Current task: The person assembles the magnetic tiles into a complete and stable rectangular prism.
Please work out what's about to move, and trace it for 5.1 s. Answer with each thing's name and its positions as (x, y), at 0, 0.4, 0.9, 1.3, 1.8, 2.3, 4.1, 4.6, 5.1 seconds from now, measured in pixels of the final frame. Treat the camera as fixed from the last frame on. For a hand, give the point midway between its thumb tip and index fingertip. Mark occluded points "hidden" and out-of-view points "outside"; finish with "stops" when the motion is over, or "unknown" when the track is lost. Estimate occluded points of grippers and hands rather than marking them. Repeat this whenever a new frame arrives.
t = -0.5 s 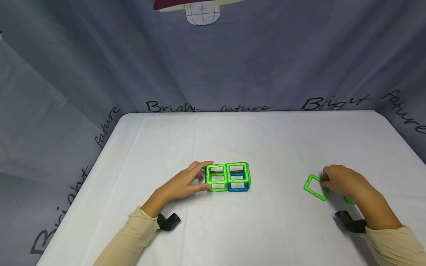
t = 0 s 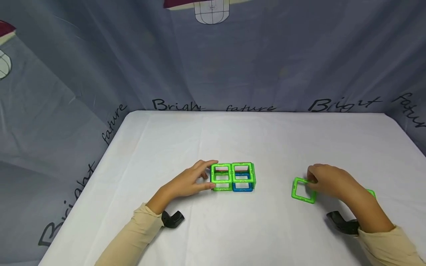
green square magnetic tile: (304, 191) (288, 190) (257, 195) (225, 199) (221, 187) stops
green square magnetic tile: (367, 198) (367, 198) (367, 198) (367, 198) (367, 198) (367, 198) (364, 199) (332, 196) (287, 193)
right hand: (315, 186) (300, 186) (268, 188) (236, 188) (232, 184) (245, 184) (372, 192) (338, 189) (295, 185)

